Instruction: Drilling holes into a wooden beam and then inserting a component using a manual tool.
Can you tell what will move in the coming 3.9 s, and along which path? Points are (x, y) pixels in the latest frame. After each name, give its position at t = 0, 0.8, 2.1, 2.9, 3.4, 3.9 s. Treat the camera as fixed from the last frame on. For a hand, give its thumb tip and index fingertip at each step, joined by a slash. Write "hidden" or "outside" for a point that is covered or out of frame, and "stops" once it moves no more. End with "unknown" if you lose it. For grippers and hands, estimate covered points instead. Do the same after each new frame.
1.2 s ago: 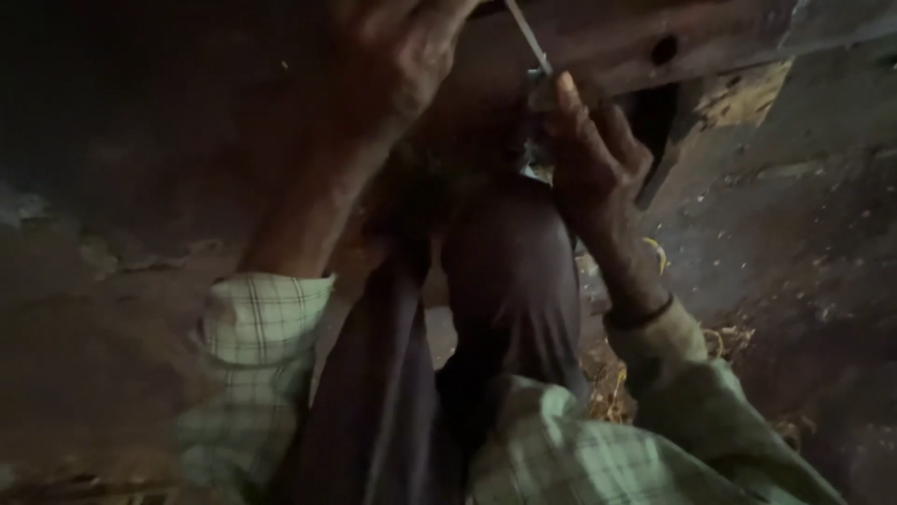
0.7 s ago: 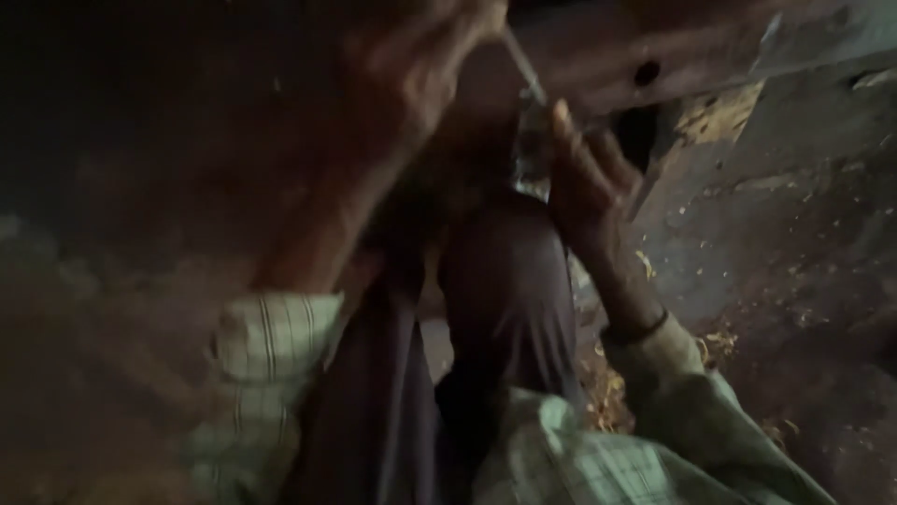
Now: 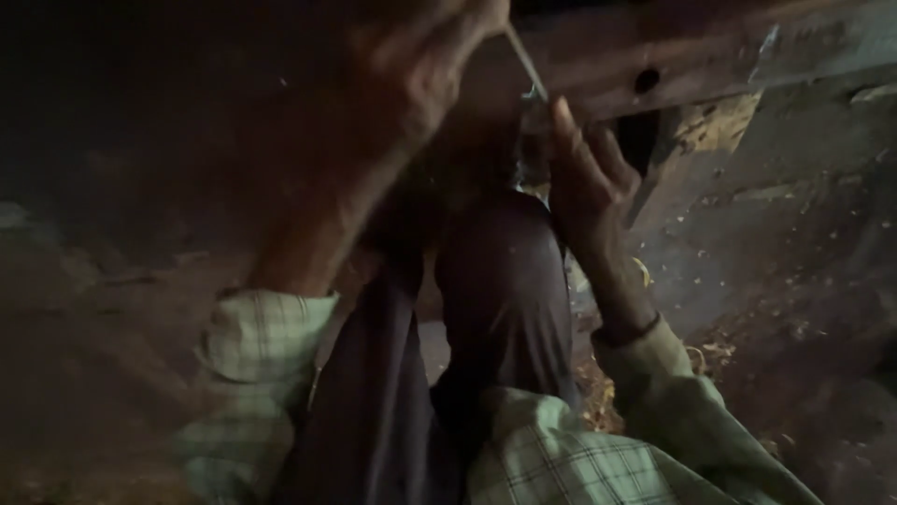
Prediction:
thin metal hand file: (530, 67) (524, 55) (531, 96) (518, 81) (525, 114) (588, 83)
left hand: (493, 76)/(498, 61) (467, 25)/(490, 13) (495, 37)/(506, 21) (470, 47)/(486, 33) (503, 84)/(507, 56) (505, 45)/(501, 15)
right hand: (569, 136)/(565, 105) (562, 144)/(553, 106) (565, 142)/(560, 109) (551, 144)/(555, 110) (559, 163)/(556, 136) (587, 162)/(600, 131)

